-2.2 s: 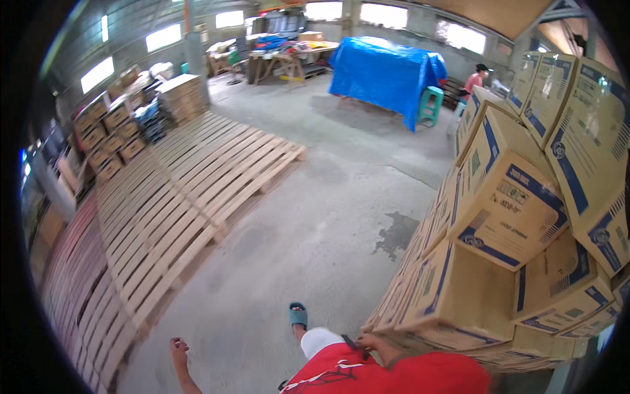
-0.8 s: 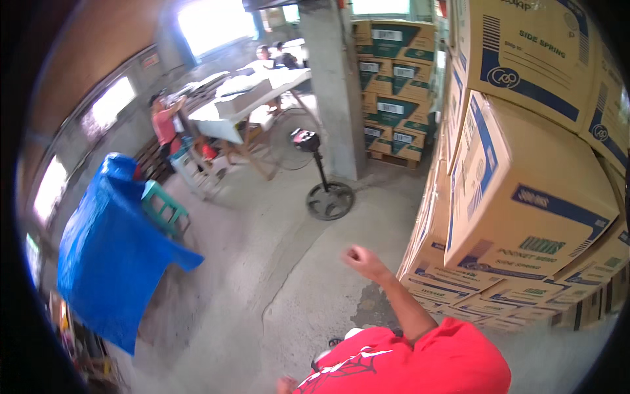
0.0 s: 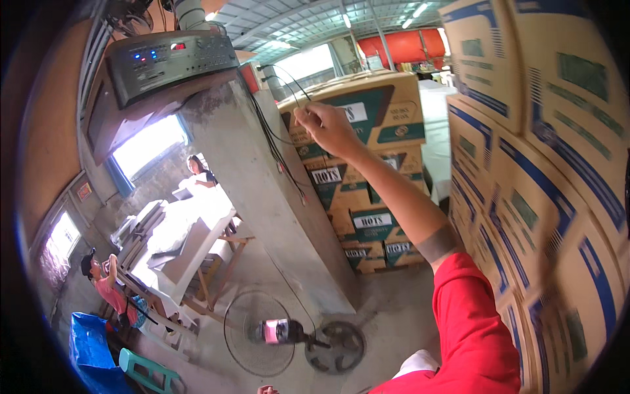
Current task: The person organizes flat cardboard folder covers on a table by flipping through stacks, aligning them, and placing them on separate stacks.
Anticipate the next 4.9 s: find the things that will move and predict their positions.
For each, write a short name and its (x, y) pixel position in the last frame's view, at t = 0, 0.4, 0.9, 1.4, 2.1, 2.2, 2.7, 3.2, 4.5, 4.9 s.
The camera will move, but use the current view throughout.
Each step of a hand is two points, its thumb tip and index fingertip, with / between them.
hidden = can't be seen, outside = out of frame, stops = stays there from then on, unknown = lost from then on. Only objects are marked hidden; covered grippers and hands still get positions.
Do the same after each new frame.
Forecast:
black power plug with cord: (262, 68) (262, 68) (266, 60) (271, 71) (267, 71) (267, 73) (314, 63) (308, 208) hidden hidden
black power plug with cord: (266, 79) (266, 79) (266, 79) (266, 79) (263, 79) (263, 80) (308, 66) (310, 211) hidden hidden
left hand: (271, 388)/(271, 387) (304, 331)/(301, 334) (318, 312)/(316, 317) (325, 318)/(324, 323) (355, 339)/(356, 344) (358, 341)/(359, 346) (358, 342)/(359, 346) (360, 352)/(362, 355) (452, 354)/(450, 352) outside
right hand: (297, 115)/(302, 123) (267, 66)/(273, 63) (274, 59)/(272, 58) (272, 73)/(277, 71) (264, 77)/(267, 71) (265, 78)/(265, 71) (313, 68)/(311, 61) (316, 211)/(314, 207) (351, 370)/(347, 372) outside/(333, 393)

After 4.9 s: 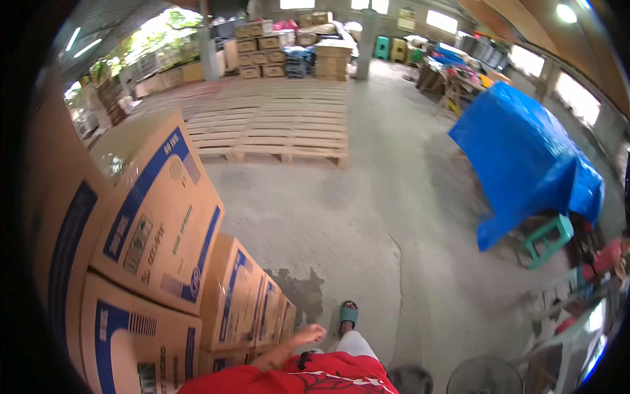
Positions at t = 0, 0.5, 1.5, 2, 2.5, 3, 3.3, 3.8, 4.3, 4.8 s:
left hand: (322, 328)/(320, 329) (280, 195)/(283, 199) (234, 216)/(238, 219) (184, 212)/(188, 215) (156, 228)/(160, 230) (132, 245)/(135, 246) (123, 287)/(125, 287) unknown
right hand: (401, 358)/(401, 359) (385, 153)/(384, 154) (221, 138)/(223, 141) (129, 172)/(127, 177) (124, 216)/(126, 217) (69, 240)/(68, 243) unknown

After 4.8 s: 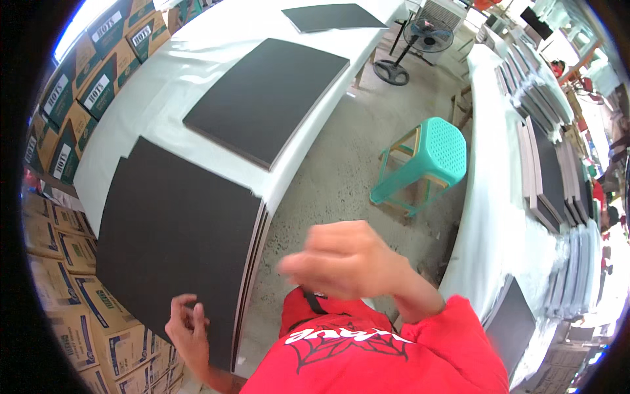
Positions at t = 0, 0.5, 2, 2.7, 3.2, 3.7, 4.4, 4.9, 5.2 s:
thin stack of black folder covers: (177, 246) (177, 246) (177, 246) (177, 246) (177, 246) (156, 248) (165, 196) (195, 191) (213, 167)
left hand: (201, 304)/(196, 301) (269, 128)/(251, 131) (265, 220)/(257, 207) (262, 220)/(257, 207) (262, 222)/(258, 211) (265, 225)/(258, 213) (236, 82)/(227, 113) (123, 192)/(119, 209) (142, 223)/(136, 241)
right hand: (304, 271)/(294, 256) (396, 145)/(392, 139) (337, 64)/(341, 61) (337, 64)/(341, 60) (338, 64)/(341, 60) (337, 68)/(340, 66) (271, 148)/(250, 149) (235, 118)/(234, 115) (259, 73)/(263, 79)

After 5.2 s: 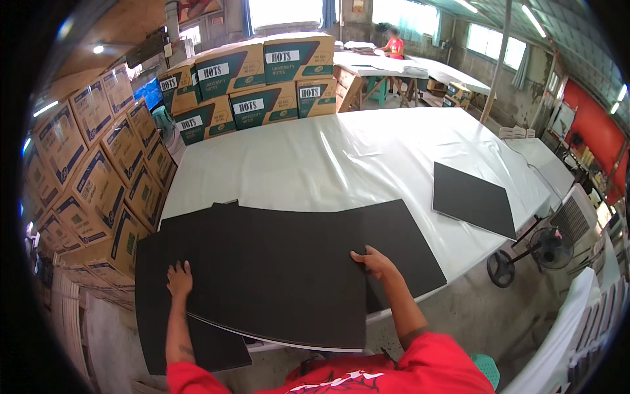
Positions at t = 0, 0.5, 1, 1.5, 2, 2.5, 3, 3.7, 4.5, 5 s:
thin stack of black folder covers: (271, 276) (331, 269) (355, 256) (354, 260) (346, 266) (369, 228) (366, 254) (382, 246) (447, 215) (459, 218)
stack of black folder covers: (399, 246) (399, 246) (399, 246) (396, 202) (367, 224) (329, 214) (377, 205) (397, 203) (420, 227) (417, 248)
left hand: (185, 265)/(174, 265) (246, 272)/(236, 284) (289, 285)/(273, 286) (268, 269)/(265, 288) (285, 254)/(274, 271) (376, 273)/(321, 268) (286, 300)/(264, 282) (244, 304)/(237, 283) (378, 256)/(351, 209) (387, 259)/(367, 216)
right hand: (348, 252)/(355, 252) (414, 227)/(421, 232) (409, 227)/(420, 222) (413, 213)/(416, 230) (410, 208)/(412, 224) (438, 196)/(424, 207) (497, 220)/(486, 211) (512, 201)/(486, 188) (484, 209)/(478, 187) (486, 220)/(495, 209)

